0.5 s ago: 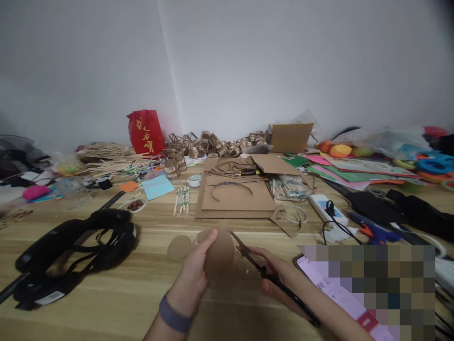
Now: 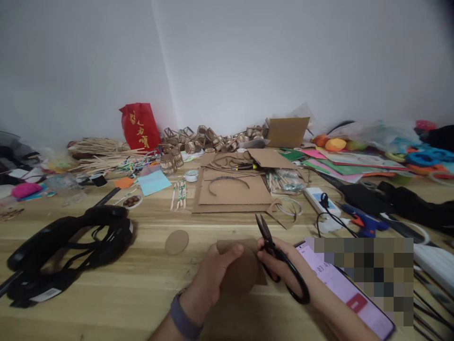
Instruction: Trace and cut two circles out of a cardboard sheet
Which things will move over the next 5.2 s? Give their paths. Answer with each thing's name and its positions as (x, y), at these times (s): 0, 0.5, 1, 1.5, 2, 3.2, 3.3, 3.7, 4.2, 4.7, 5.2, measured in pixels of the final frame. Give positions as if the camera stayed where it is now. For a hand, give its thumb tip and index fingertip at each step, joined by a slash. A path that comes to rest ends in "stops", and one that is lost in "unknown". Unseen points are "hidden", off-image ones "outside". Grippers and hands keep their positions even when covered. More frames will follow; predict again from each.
brown cardboard piece with traced circle: (239, 268) (233, 261) (228, 255) (234, 261) (236, 264) (234, 265) stops
black scissors: (275, 254) (276, 251) (272, 265) (269, 265) stops
right hand: (252, 250)/(257, 252) (252, 249)/(258, 252) (249, 265)/(269, 280) (253, 260)/(265, 275) (254, 259)/(261, 275) (254, 265)/(262, 280) (253, 265)/(262, 280) (252, 266)/(263, 279) stops

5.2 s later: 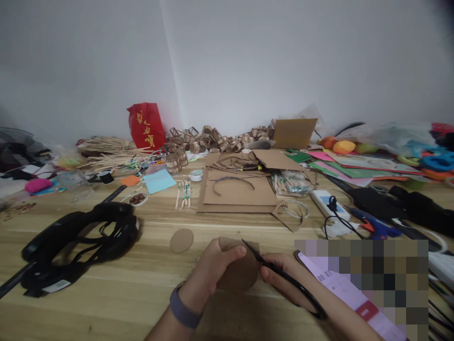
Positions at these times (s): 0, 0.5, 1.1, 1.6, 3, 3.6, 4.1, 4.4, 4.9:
left hand: (250, 248)/(246, 248) (249, 249)/(246, 250) (249, 249)/(246, 252) (248, 251)/(245, 254) (248, 253)/(245, 255) (251, 256)/(247, 260) (251, 256)/(249, 258) (252, 258)/(247, 263) (253, 259)/(249, 262)

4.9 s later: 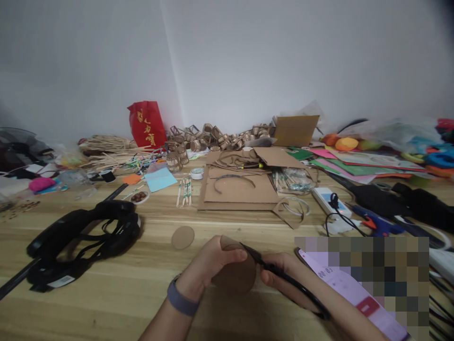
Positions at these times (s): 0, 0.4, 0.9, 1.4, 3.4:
brown cardboard piece with traced circle: (235, 265) (235, 266) (236, 268) (236, 269) (236, 238)
left hand: (253, 256)/(249, 259) (254, 257)/(254, 254) (258, 260)/(256, 262) (258, 262)/(257, 259) (247, 236)/(246, 233)

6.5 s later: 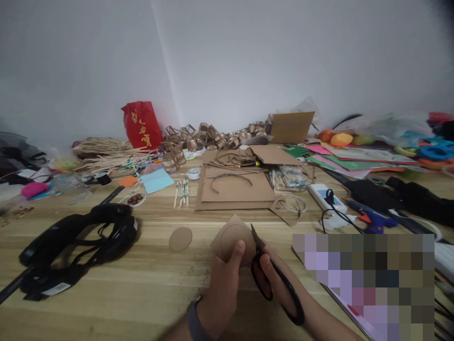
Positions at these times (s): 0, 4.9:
brown cardboard piece with traced circle: (233, 242) (236, 262)
left hand: (243, 238)/(241, 233) (252, 251)/(251, 249)
right hand: (260, 253)/(254, 272) (250, 266)/(242, 271)

